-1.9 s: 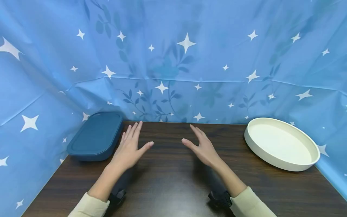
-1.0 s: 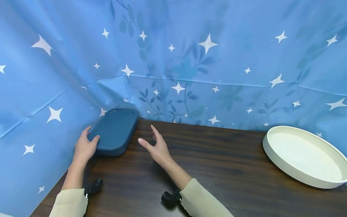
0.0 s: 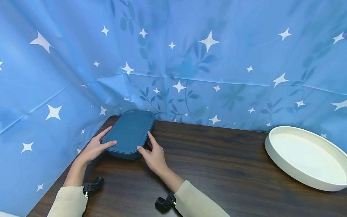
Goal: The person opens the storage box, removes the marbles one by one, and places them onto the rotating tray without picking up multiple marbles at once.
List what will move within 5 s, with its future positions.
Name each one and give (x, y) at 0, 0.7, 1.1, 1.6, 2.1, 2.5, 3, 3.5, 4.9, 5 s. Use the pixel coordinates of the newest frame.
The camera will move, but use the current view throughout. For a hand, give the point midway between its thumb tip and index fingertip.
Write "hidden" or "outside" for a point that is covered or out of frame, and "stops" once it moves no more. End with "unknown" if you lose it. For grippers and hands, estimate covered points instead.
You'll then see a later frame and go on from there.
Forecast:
blue storage box: (130, 138) (147, 140) (160, 142) (175, 143) (192, 145) (201, 146) (202, 146) (202, 147) (200, 145) (200, 145)
blue box lid: (129, 131) (147, 133) (160, 136) (175, 138) (192, 140) (202, 141) (202, 141) (203, 139) (170, 131) (171, 131)
left hand: (115, 134) (133, 136) (146, 138) (161, 140) (178, 143) (188, 142) (205, 157) (205, 154) (161, 134) (160, 134)
right hand: (145, 138) (163, 141) (178, 143) (195, 146) (214, 149) (221, 154) (218, 156) (217, 156) (221, 151) (221, 150)

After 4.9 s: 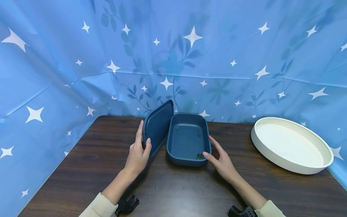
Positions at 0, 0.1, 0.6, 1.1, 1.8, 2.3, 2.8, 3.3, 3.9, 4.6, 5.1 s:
blue box lid: (158, 128) (159, 127) (157, 130) (152, 133) (152, 139) stops
left hand: (149, 131) (149, 131) (151, 131) (141, 135) (139, 146) (141, 142) (165, 134) (173, 135) stops
right hand: (210, 145) (209, 144) (210, 145) (209, 145) (209, 144) (210, 144) (209, 144) (209, 144) (264, 127) (329, 148) (332, 156)

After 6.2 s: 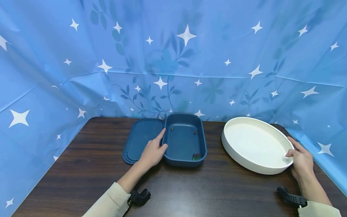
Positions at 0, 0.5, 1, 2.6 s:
blue storage box: (185, 140) (183, 140) (177, 139) (173, 138)
round white tray: (258, 145) (242, 146) stops
left hand: (168, 136) (166, 134) (161, 130) (157, 131)
right hand: (292, 146) (271, 143) stops

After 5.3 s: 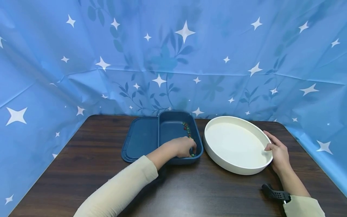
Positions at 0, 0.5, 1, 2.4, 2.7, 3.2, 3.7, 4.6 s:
green glass marble: (191, 152) (192, 150) (192, 142) (234, 134) (238, 138) (240, 143) (241, 142) (248, 149)
left hand: (196, 156) (195, 153) (195, 142) (236, 136) (240, 139) (242, 145) (242, 141) (208, 127)

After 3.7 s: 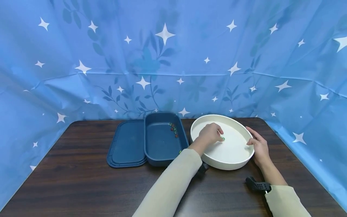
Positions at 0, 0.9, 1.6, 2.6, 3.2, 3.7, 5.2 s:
green glass marble: (223, 139) (226, 147) stops
yellow-green glass marble: hidden (180, 151) (180, 151) (180, 149) (187, 135) (210, 134) (226, 144)
left hand: (225, 138) (193, 126) (181, 146) (182, 150) (191, 136) (213, 136) (229, 145)

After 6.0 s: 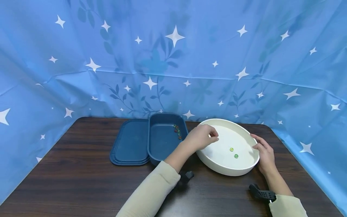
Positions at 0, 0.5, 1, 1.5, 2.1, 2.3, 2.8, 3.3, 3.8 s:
yellow-green glass marble: (183, 155) (183, 155) (183, 155) (183, 155) (184, 154) (185, 149) (196, 137) (218, 137) (228, 141)
left hand: (221, 140) (202, 136) (190, 144) (185, 153) (187, 153) (188, 150) (199, 140) (221, 140) (230, 143)

